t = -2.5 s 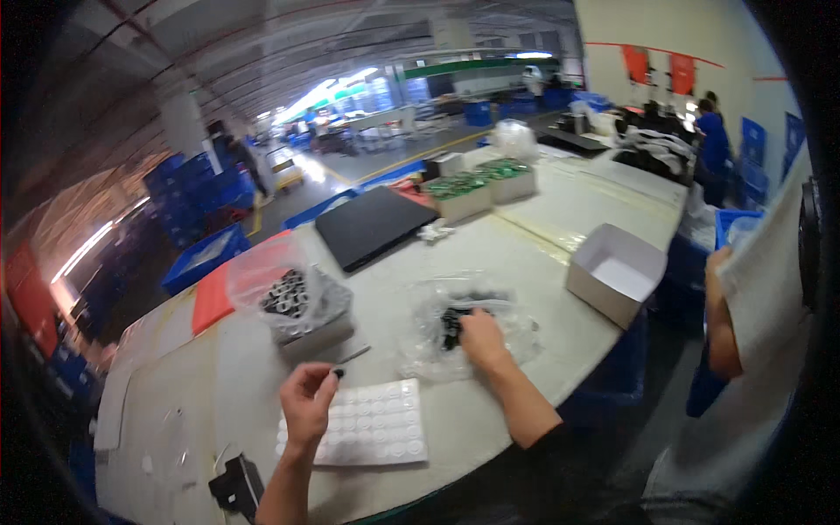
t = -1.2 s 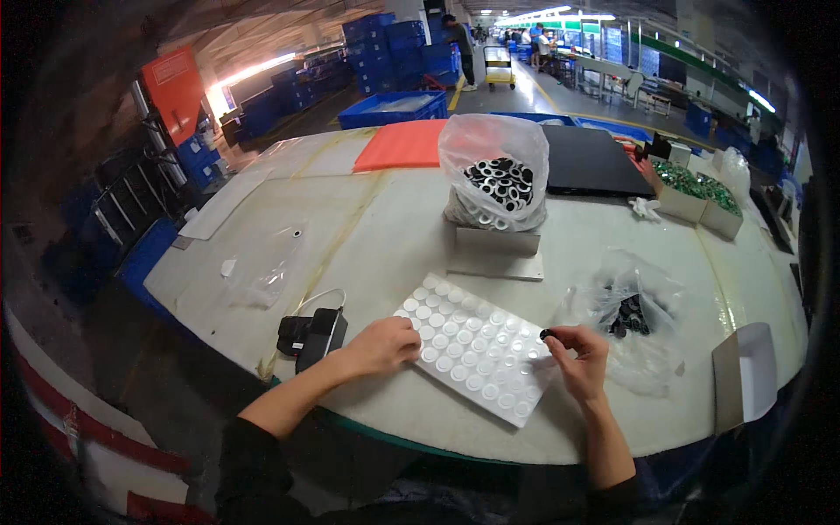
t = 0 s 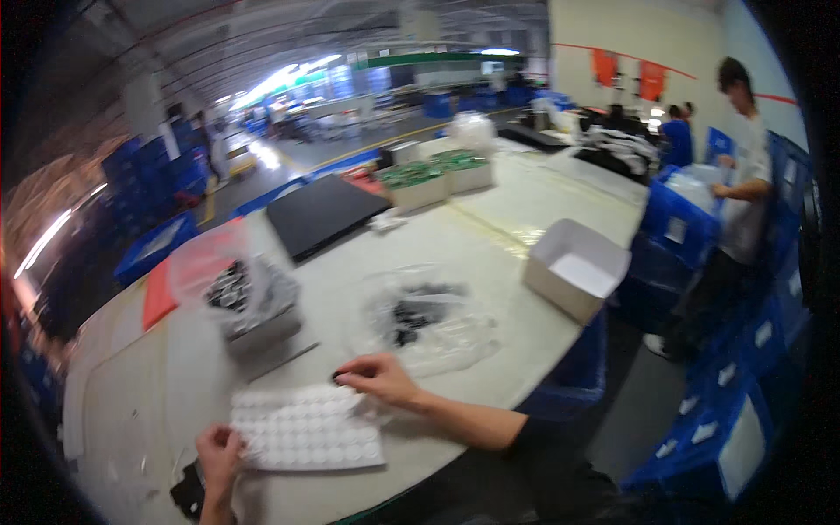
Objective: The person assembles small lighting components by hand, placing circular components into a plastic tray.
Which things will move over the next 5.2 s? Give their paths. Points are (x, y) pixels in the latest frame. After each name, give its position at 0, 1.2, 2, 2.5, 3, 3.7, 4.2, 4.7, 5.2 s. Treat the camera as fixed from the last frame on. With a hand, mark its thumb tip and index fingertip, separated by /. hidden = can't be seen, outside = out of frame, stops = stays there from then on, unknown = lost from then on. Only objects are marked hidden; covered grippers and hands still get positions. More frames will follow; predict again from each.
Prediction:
small black round cap: (337, 378) (342, 400) (346, 407) (324, 402) (278, 347) hidden hidden hidden hidden
small black round cap: hidden hidden hidden hidden hidden (351, 378) (351, 385) (341, 391) (321, 391)
white adhesive ring: hidden (341, 399) (346, 404) (324, 402) (278, 347) hidden hidden hidden hidden
left hand: (234, 434)/(236, 435) (335, 406)/(336, 399) (342, 413)/(346, 400) (321, 404)/(321, 401) (275, 356)/(272, 345) (261, 439)/(254, 431) (273, 446)/(268, 441) (270, 443)/(264, 440) (266, 420)/(267, 417)
right hand: (343, 379)/(339, 375) (349, 398)/(345, 394) (353, 407)/(355, 407) (407, 331)/(417, 332) (412, 326)/(413, 320) (363, 378)/(360, 371) (360, 388)/(360, 383) (347, 391)/(346, 389) (329, 390)/(328, 390)

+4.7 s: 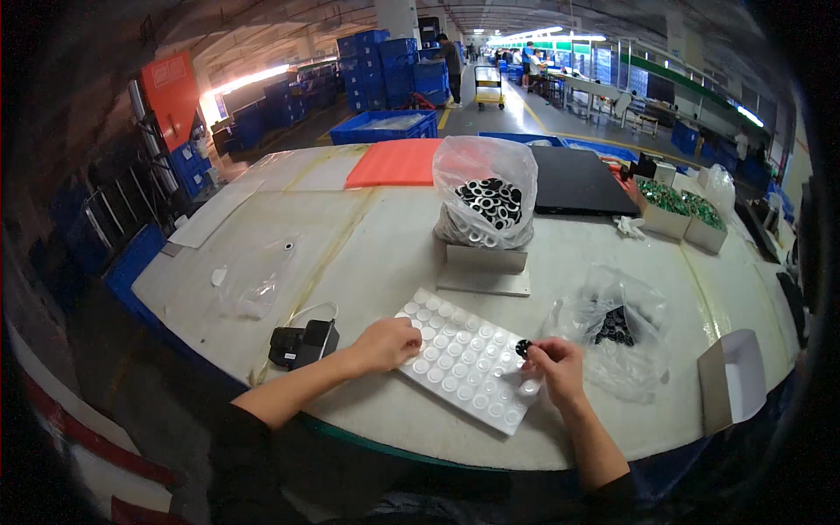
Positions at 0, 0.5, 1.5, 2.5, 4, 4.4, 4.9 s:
small black round cap: (522, 348) (508, 336) (500, 351) (504, 361) (493, 349) hidden hidden
white adhesive ring: hidden (449, 332) (500, 349) (505, 360) (493, 349) hidden hidden
left hand: (419, 350)/(415, 343) (443, 330)/(444, 328) (494, 347)/(493, 342) (502, 363)/(509, 353) (486, 349)/(485, 345) (488, 254)/(487, 251) (482, 166)/(479, 159)
right hand: (529, 351)/(527, 349) (517, 341)/(513, 340) (506, 358)/(501, 355) (513, 358)/(512, 356) (598, 330)/(603, 327) (603, 339)/(608, 332) (594, 341)/(598, 336)

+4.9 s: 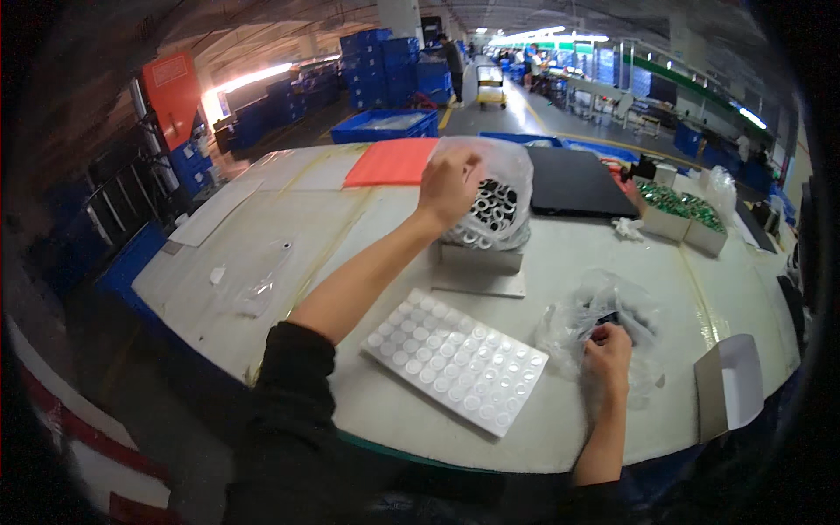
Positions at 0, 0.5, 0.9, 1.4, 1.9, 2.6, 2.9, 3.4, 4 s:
small black round cap: hidden (605, 319) (521, 345) (512, 349) (505, 351) (505, 358) (503, 371) (508, 365) (503, 356)
white adhesive ring: hidden hidden hidden (500, 341) (503, 353) (505, 358) (503, 369) (508, 365) (503, 356)
left hand: (478, 167)/(475, 160) (424, 342)/(418, 334) (416, 332)/(411, 331) (494, 343)/(493, 337) (496, 354)/(496, 350) (497, 357)/(500, 348) (500, 362)/(507, 357) (502, 361)/(504, 359) (498, 365)/(501, 361)
right hand: (591, 344)/(594, 339) (608, 325)/(614, 320) (530, 348)/(530, 342) (519, 352)/(516, 353) (514, 358)/(509, 354) (514, 362)/(510, 360) (510, 371)/(510, 373) (516, 361)/(517, 364) (509, 354)/(510, 359)

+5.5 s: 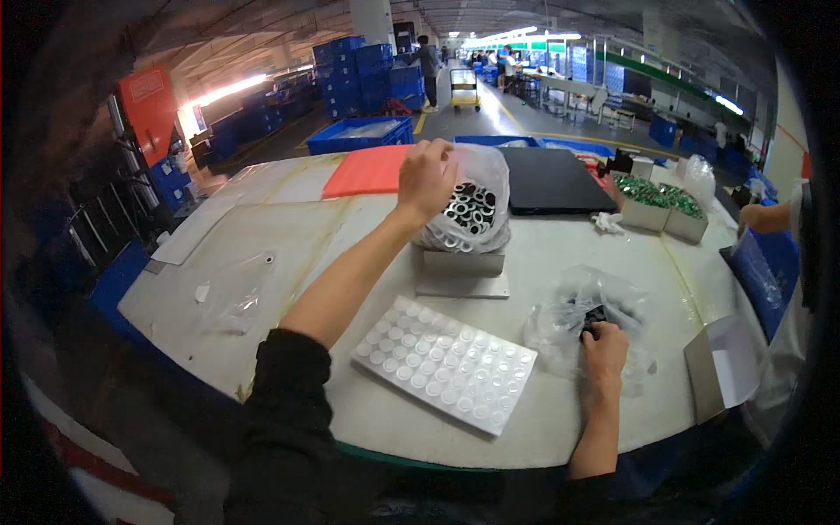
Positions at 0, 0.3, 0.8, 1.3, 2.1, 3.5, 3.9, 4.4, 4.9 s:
small black round cap: hidden hidden (515, 341) (516, 337) (499, 347) (501, 371) (489, 352) hidden hidden
white adhesive ring: hidden hidden hidden (442, 324) (498, 350) (501, 369) (489, 352) hidden hidden
left hand: (454, 161)/(447, 151) (429, 329)/(423, 323) (415, 334)/(416, 330) (435, 329)/(437, 327) (493, 350)/(492, 348) (496, 373)/(507, 361) (488, 357)/(495, 341) (470, 202)/(466, 192) (427, 265)/(427, 258)
right hand: (586, 333)/(594, 327) (594, 319)/(601, 321) (519, 343)/(518, 339) (528, 337)/(521, 334) (509, 352)/(504, 348) (508, 366)/(509, 373) (605, 330)/(608, 338) (592, 354)/(597, 346) (581, 328)/(585, 325)

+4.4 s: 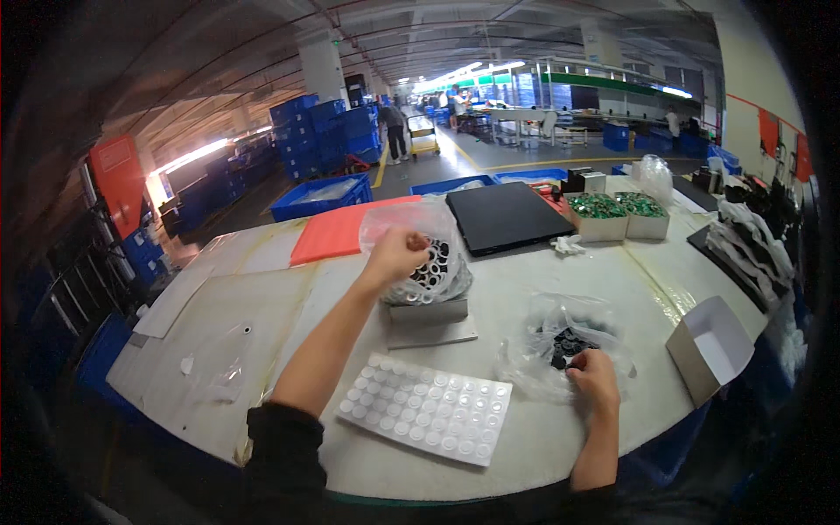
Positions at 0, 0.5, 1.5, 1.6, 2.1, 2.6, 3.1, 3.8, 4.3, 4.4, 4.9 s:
small black round cap: hidden (548, 348) (490, 379) (479, 383) (476, 376) (465, 384) (467, 385) (465, 402) (461, 414) stops
white adhesive ring: hidden hidden (395, 345) (414, 363) (457, 379) (465, 384) (467, 385) (465, 401) (461, 412) stops
left hand: (428, 257)/(424, 247) (396, 320)/(395, 314) (391, 348)/(392, 350) (409, 356)/(408, 359) (447, 385)/(445, 382) (459, 402)/(461, 391) (459, 392)/(458, 378) (456, 400)/(462, 397) (459, 408)/(458, 410) (461, 407)/(459, 410) (460, 404)/(462, 403)
right hand: (571, 374)/(576, 365) (552, 353)/(556, 348) (496, 384)/(498, 380) (483, 386)/(484, 382) (480, 379)/(480, 377) (475, 386)/(470, 387) (475, 388)/(471, 387) (470, 405)/(470, 401) (471, 410)/(472, 410) stops

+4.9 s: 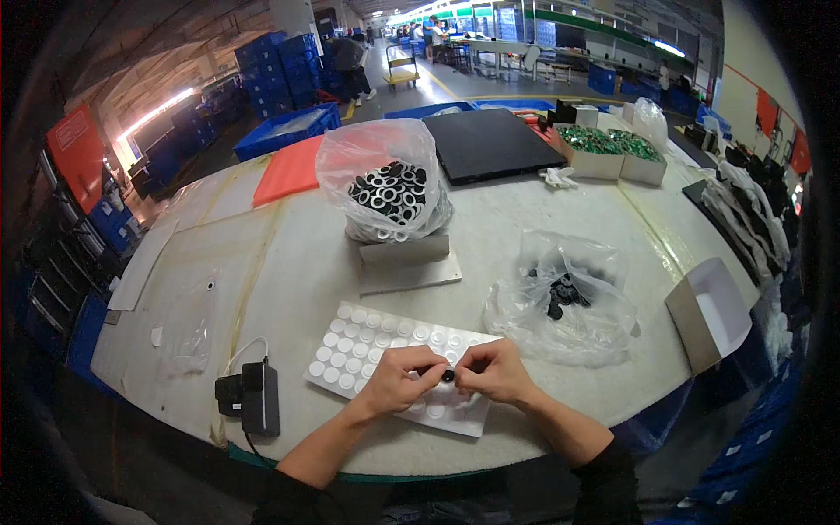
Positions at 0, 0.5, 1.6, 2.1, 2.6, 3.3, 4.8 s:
small black round cap: (448, 375) (452, 358) (449, 347) (462, 366) (440, 343) hidden hidden
small black round cap: hidden hidden hidden hidden hidden (500, 311) (462, 345)
white adhesive ring: (448, 374) (452, 358) (449, 347) (462, 366) (440, 343) hidden hidden
left hand: (442, 366)/(444, 363) (445, 363)/(451, 345) (442, 356)/(445, 349) (454, 370)/(455, 366) (433, 345)/(434, 341) (349, 167)/(349, 160) (324, 389)/(323, 384)
right hand: (455, 374)/(457, 376) (459, 357)/(462, 355) (459, 341)/(456, 347) (478, 338)/(487, 351) (557, 311)/(566, 298) (504, 318)/(504, 307) (468, 354)/(465, 341)

